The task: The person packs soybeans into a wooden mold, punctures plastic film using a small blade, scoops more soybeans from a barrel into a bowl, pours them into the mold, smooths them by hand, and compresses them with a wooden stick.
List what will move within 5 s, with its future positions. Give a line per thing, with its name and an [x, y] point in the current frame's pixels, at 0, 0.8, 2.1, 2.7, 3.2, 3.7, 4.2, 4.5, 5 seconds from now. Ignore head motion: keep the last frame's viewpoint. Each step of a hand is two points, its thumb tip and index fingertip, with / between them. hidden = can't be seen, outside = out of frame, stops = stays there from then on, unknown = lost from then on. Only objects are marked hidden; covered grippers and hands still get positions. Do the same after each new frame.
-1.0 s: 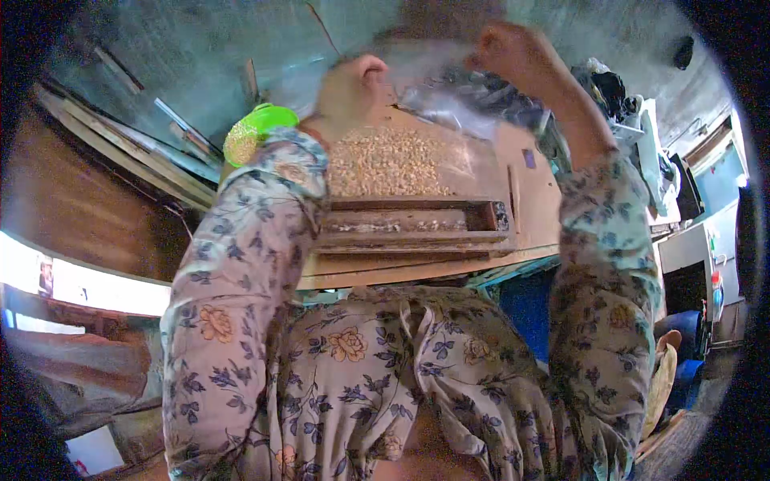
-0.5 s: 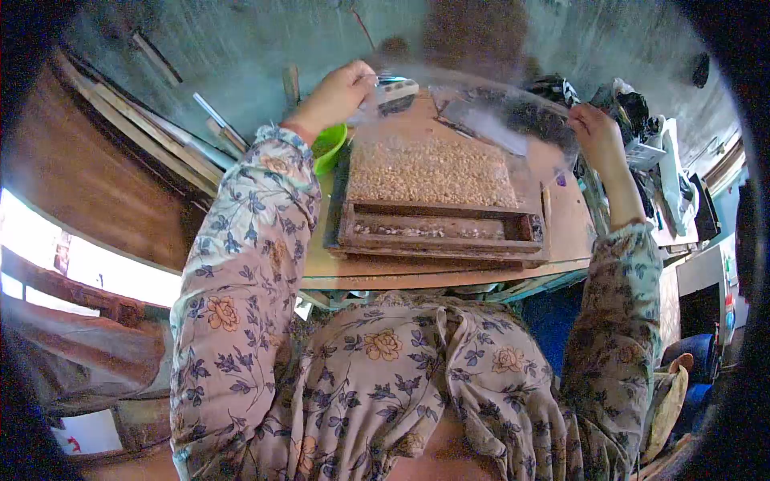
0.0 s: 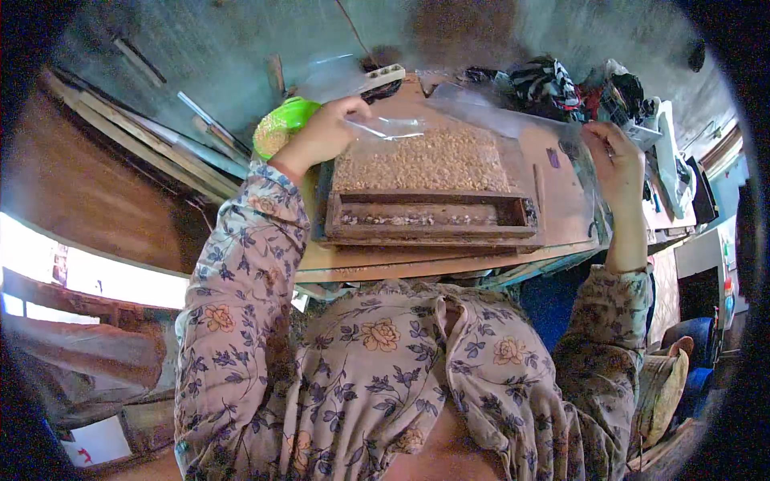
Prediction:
clear plastic sheet: [475, 162] [460, 192] [442, 217] [438, 219] [439, 220] [431, 220] stops
left hand: [366, 123]/[369, 120] [389, 150]/[387, 163] [354, 192]/[349, 180] [326, 191]/[325, 188] [325, 199]/[333, 197] [328, 212]/[339, 188] [348, 233]/[351, 209] [356, 231]/[350, 213] [365, 235]/[351, 216]
right hand: [590, 135]/[589, 126] [572, 148]/[575, 143] [520, 175]/[525, 161] [532, 216]/[534, 213] [538, 208]/[537, 205] [538, 213]/[529, 199] [527, 222]/[517, 217] [523, 219]/[524, 218] [507, 220]/[503, 217]

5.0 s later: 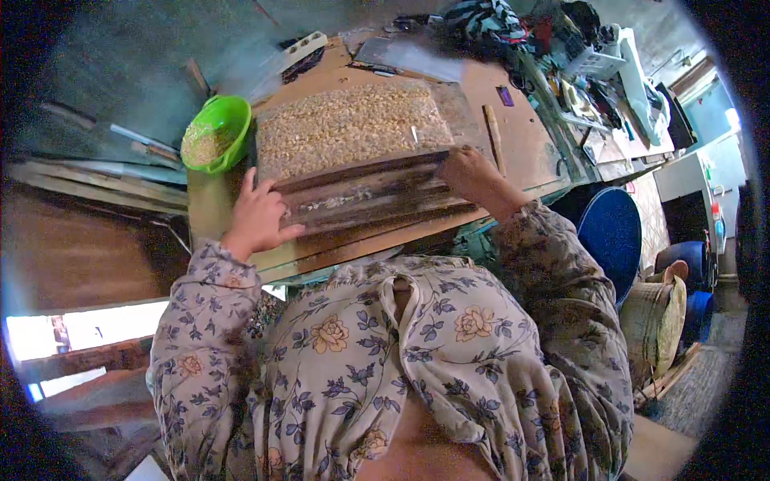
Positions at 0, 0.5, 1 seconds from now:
clear plastic sheet: [367, 195] [397, 185] [386, 186]
left hand: [297, 231]/[280, 213] [391, 230]/[405, 204] [367, 206]/[364, 164]
right hand: [457, 178]/[452, 175] [495, 157]/[506, 158] [524, 180]/[520, 177]

